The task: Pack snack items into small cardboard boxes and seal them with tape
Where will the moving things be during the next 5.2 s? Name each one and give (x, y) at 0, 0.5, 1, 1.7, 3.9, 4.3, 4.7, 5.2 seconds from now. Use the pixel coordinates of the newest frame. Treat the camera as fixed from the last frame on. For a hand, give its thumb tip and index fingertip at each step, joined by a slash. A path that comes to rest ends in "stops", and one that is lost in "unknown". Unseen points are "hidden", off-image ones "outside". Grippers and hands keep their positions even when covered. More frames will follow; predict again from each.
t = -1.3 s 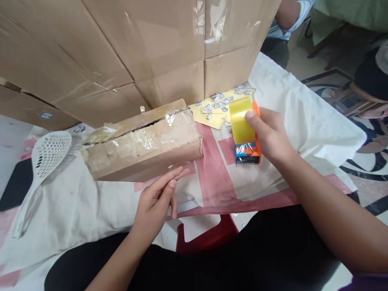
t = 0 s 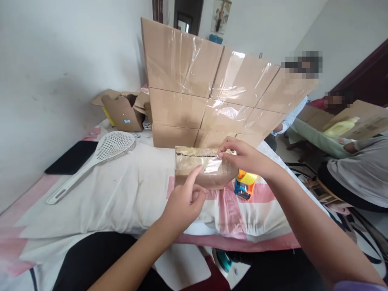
left hand: (203, 190)/(201, 167) (201, 190)/(208, 169) (209, 180)/(209, 160) (205, 186)/(208, 169) unknown
right hand: (220, 153)/(219, 158) (213, 153)/(212, 156) (214, 153)/(213, 154) (211, 158)/(210, 159) (252, 159)/(250, 158) (255, 158)/(255, 160) (257, 159)/(259, 161) (257, 158)/(259, 160)

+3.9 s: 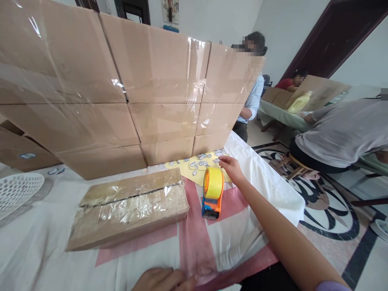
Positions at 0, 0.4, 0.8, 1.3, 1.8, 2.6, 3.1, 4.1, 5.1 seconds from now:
worn small taped cardboard box: (132, 209) (132, 209) (132, 209) (132, 209) (140, 208) (138, 218) stops
small white and blue sticker: hidden hidden (226, 162) (225, 161) (223, 165) (180, 227) stops
right hand: (218, 161)/(217, 159) (221, 159)/(223, 161) (224, 159)/(228, 160) (223, 159)/(227, 160) (227, 166)/(229, 160) (185, 226)/(182, 225) (185, 227)/(182, 228) (181, 229)/(183, 226) (179, 229)/(183, 221)

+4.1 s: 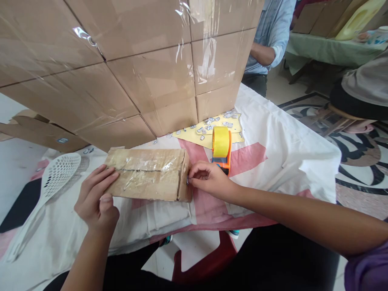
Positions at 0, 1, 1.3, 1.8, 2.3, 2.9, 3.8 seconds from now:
right hand: (189, 182)/(191, 180) (188, 182)/(191, 176) (188, 181)/(196, 175) (190, 181)/(189, 179) stops

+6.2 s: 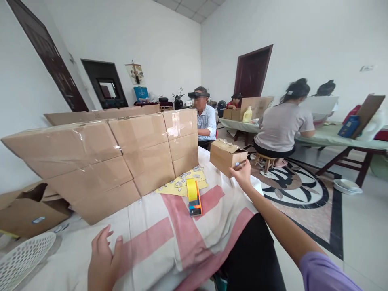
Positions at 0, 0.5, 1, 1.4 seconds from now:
worn small taped cardboard box: (228, 158) (216, 157) (204, 150) (204, 150)
small white and blue sticker: (237, 164) (219, 156) (207, 151) hidden
left hand: (120, 237)/(110, 225) (134, 236)/(125, 226) (131, 236)/(127, 227) (100, 239)/(98, 233)
right hand: (230, 170)/(245, 159) (216, 168)/(233, 160) (212, 178)/(212, 171) (240, 208)/(240, 203)

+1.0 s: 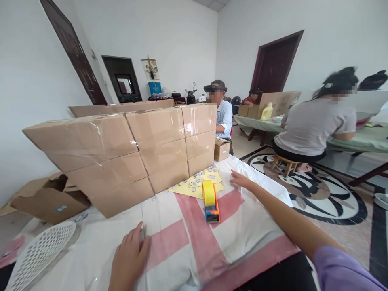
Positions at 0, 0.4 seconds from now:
left hand: (145, 236)/(141, 225) (115, 237)/(113, 230)
right hand: (230, 181)/(229, 173) (264, 220)/(263, 213)

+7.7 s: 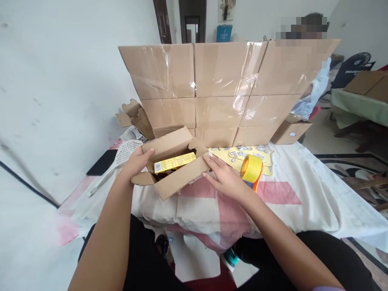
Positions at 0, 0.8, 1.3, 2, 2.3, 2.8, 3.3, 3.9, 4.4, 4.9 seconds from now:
small cardboard box with yellow snack pack inside: (175, 163) (193, 182) (193, 180) (193, 179) (194, 177) (196, 179) stops
right hand: (206, 174)/(203, 157) (225, 192)/(218, 178) (222, 195)/(212, 171) (225, 192)/(211, 169) (219, 190)/(218, 160) (220, 174)/(221, 155) (264, 159)/(268, 150) (260, 167)/(250, 174) stops

